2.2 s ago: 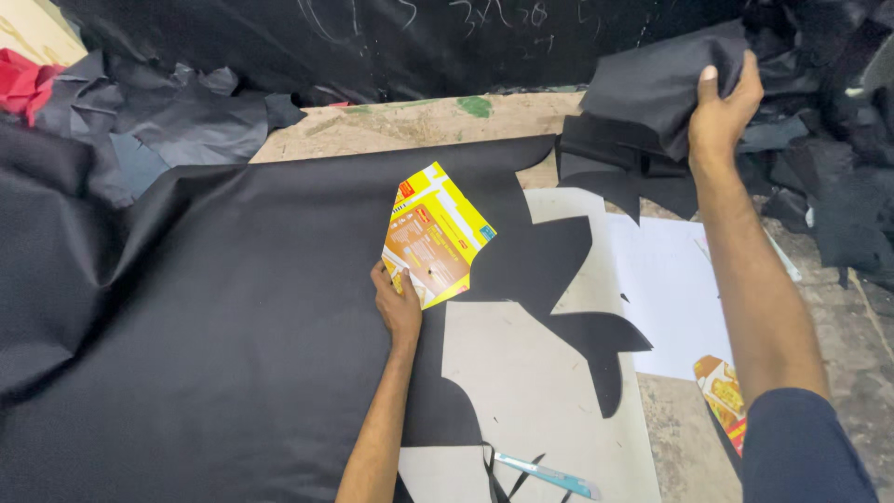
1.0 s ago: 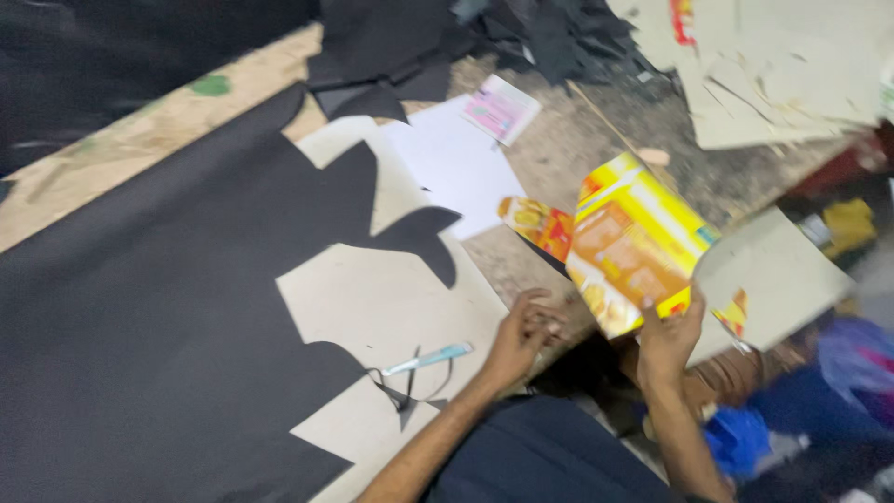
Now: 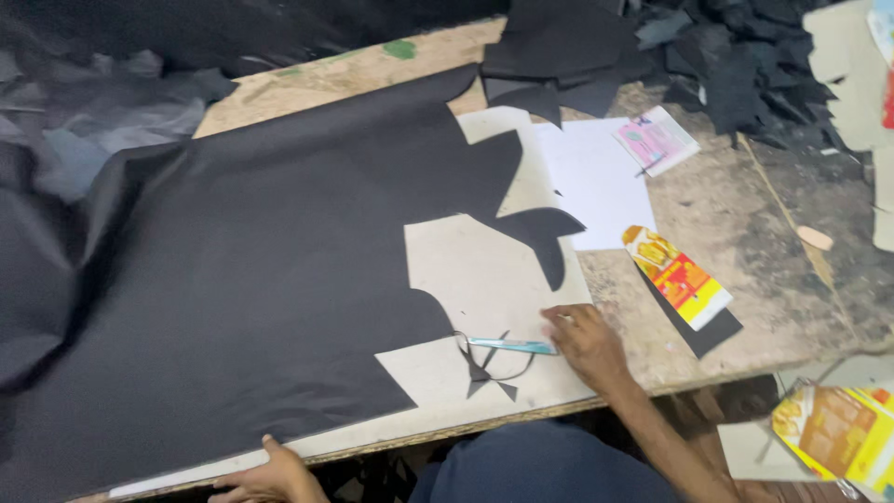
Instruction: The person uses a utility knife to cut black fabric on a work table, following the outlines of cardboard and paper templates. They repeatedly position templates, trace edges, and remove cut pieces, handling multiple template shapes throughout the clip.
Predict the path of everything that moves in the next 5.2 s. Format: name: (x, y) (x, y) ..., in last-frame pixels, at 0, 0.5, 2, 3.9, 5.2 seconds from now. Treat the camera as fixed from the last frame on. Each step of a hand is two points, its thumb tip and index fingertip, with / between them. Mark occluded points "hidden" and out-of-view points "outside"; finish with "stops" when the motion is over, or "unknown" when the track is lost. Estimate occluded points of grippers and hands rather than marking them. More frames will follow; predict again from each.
large black fabric sheet: (223, 286) (152, 307) (79, 367) (230, 335) (230, 335)
light blue utility knife: (514, 345) (527, 279) (553, 282) (706, 290) (536, 342)
narrow red and yellow cardboard template: (677, 277) (677, 277) (677, 277) (665, 255) (490, 350)
left hand: (270, 432)/(223, 477) (277, 424)/(257, 444) outside outside (449, 369)/(451, 342)
right hand: (551, 336)/(548, 316) (552, 288)/(544, 278) (558, 287)/(567, 281) (685, 300)/(720, 283) (535, 340)/(543, 309)

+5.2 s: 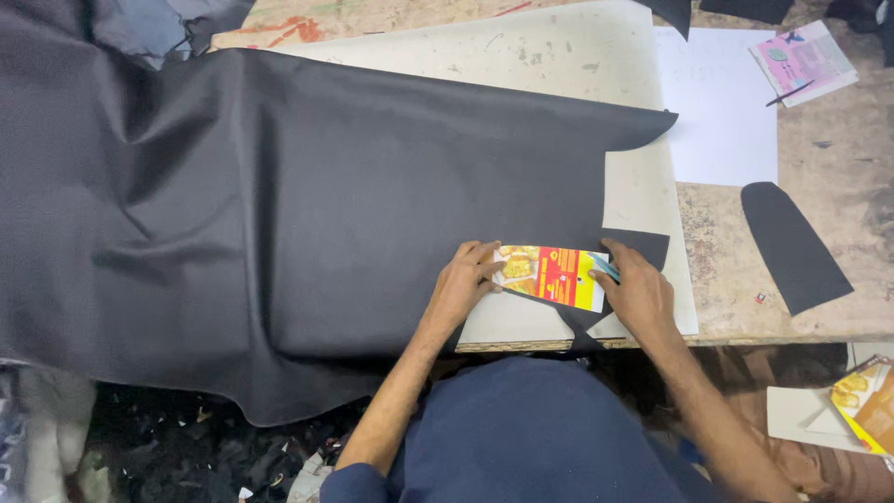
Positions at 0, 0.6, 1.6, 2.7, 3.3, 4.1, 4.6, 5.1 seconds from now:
light blue utility knife: (609, 270) (617, 328) (623, 333) (598, 319) (667, 359) (550, 236) (566, 246) (648, 276)
narrow red and yellow cardboard template: (549, 275) (549, 281) (551, 283) (558, 286) (561, 291) (554, 289) (551, 292) (545, 287)
left hand: (498, 289)/(504, 263) (502, 299)/(504, 277) (497, 300)/(506, 281) (542, 275)/(590, 286) (538, 283)/(594, 283) (550, 321)/(583, 289) (543, 340)/(571, 297) (536, 333)/(575, 294)
right hand: (595, 273)/(609, 242) (610, 326)/(609, 297) (615, 329)/(609, 301) (557, 322)/(546, 307) (624, 358)/(615, 338) (519, 264)/(507, 250) (523, 273)/(512, 255) (639, 285)/(623, 267)

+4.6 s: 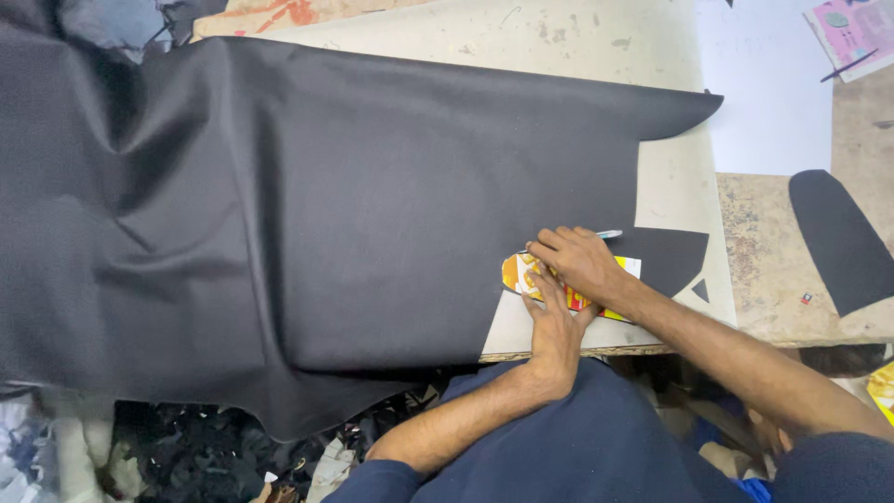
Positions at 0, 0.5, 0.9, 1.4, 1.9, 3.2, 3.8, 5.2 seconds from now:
light blue utility knife: (590, 238) (678, 268) (677, 279) (641, 266) (637, 340) (561, 305) (633, 285) (636, 337)
narrow red and yellow cardboard template: (573, 285) (566, 283) (571, 280) (566, 272) (579, 265) (604, 285) (588, 265) (534, 169)
left hand: (564, 334)/(594, 290) (558, 329)/(600, 288) (551, 301)/(616, 268) (559, 285)/(626, 265) (566, 265)/(628, 255) (637, 281)/(615, 268) (556, 283)/(570, 230) (508, 188)/(498, 173)
right hand: (543, 266)/(531, 248) (668, 277)/(651, 258) (649, 284)/(651, 275) (639, 268)/(641, 259) (637, 347)/(639, 336) (556, 317)/(544, 294) (616, 289)/(642, 269) (622, 331)/(636, 326)

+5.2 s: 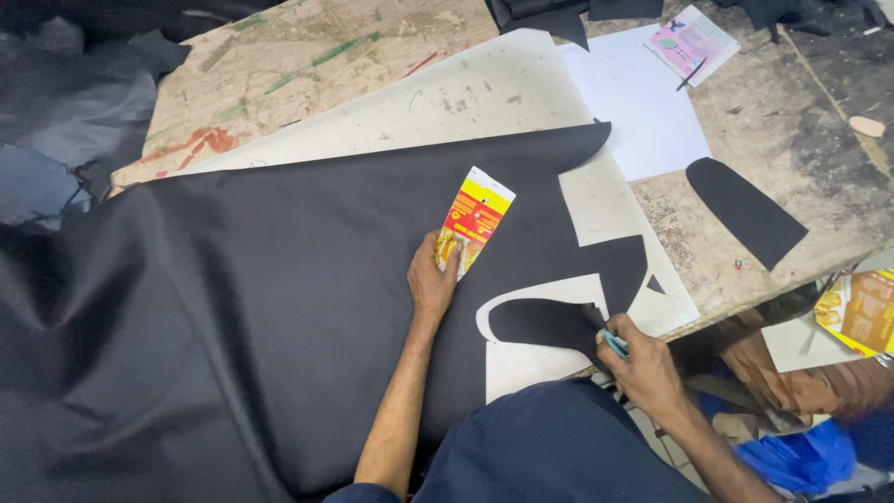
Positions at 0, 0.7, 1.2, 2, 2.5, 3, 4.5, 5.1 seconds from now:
light blue utility knife: (613, 344) (816, 217) (562, 254) (675, 179) (752, 128) (725, 58) (546, 184) (608, 216)
narrow red and yellow cardboard template: (474, 221) (471, 223) (538, 216) (871, 310) (871, 306) (871, 306) hidden hidden
rounded black fabric piece: (548, 323) (753, 205) (748, 195) stops
pink square paper template: (691, 45) (691, 45) (691, 45) (691, 45) (691, 45) (695, 50) (514, 171) (515, 174)
left hand: (456, 244)/(442, 233) (457, 243)/(443, 232) (535, 236)/(537, 228) (500, 188)/(496, 149) (509, 188)/(501, 146) (518, 194)/(506, 152) (520, 213)/(508, 153) (518, 201)/(535, 158)
right hand: (600, 342)/(610, 334) (786, 215)/(850, 204) (545, 255)/(556, 228) (862, 324)/(883, 343) (742, 128)/(756, 110) (667, 93)/(746, 13) (538, 190)/(540, 164) (610, 232)/(612, 209)

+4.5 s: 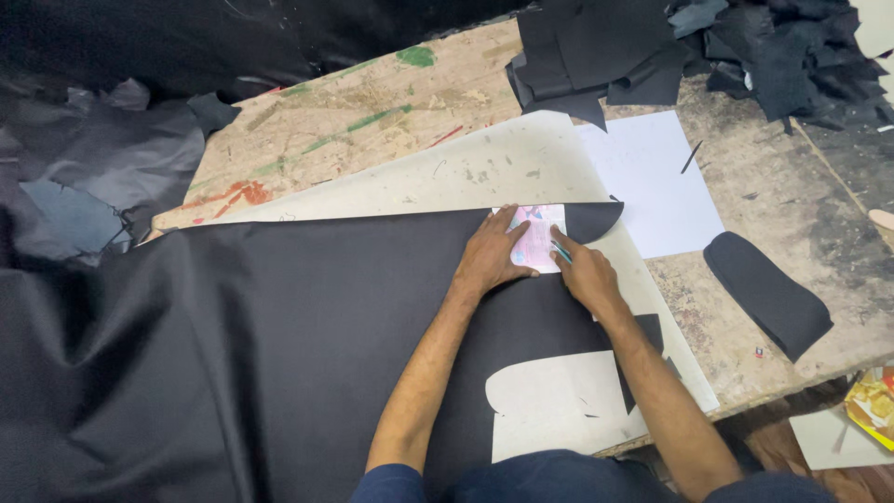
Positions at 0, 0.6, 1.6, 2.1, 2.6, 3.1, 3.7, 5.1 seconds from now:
light blue utility knife: (562, 251) (623, 289) (572, 239) (625, 280) (576, 194) (552, 196) (629, 204) (526, 297)
pink square paper template: (531, 238) (532, 238) (530, 244) (531, 242) (535, 241) (536, 245) (536, 244) (545, 249)
curved black fabric offcut: hidden hidden (593, 207) (593, 207) (617, 144) (614, 133) stops
left hand: (535, 278)/(526, 220) (534, 264)/(552, 224) (562, 268)/(556, 213) (561, 266)/(556, 217) (567, 264)/(558, 222) (569, 266)/(553, 238) (567, 265)/(556, 226) (537, 235)/(542, 223)
right hand: (554, 257)/(556, 232) (624, 305)/(627, 282) (571, 246)/(572, 228) (636, 281)/(604, 277) (595, 201)/(579, 190) (516, 215)/(505, 207) (617, 212)/(590, 202) (525, 303)/(516, 291)

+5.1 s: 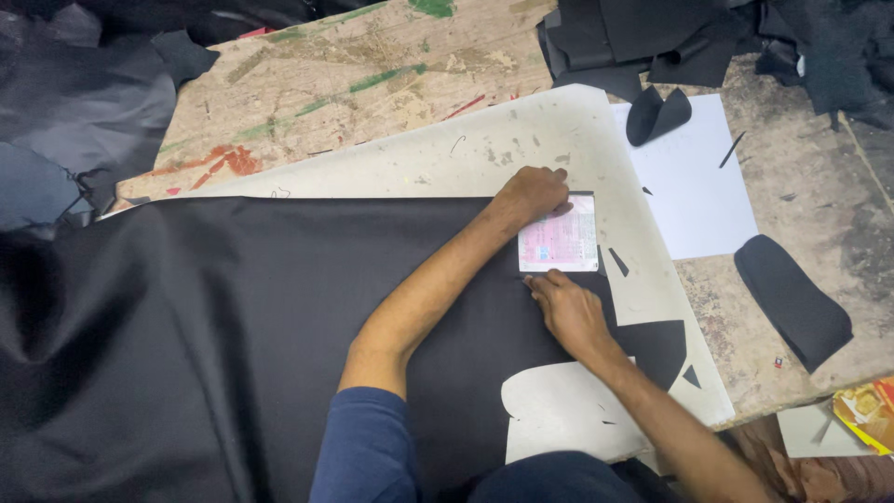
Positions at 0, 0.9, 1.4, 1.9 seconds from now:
light blue utility knife: (538, 286) (695, 263) (654, 252) (592, 208)
pink square paper template: (557, 233) (553, 227) (567, 233) (554, 299)
left hand: (550, 217)/(555, 204) (530, 269)/(560, 206) (548, 223)/(597, 189) (551, 335)/(556, 319)
right hand: (537, 293)/(528, 280) (671, 269)/(645, 259) (651, 257)/(650, 245) (573, 221)/(598, 213)

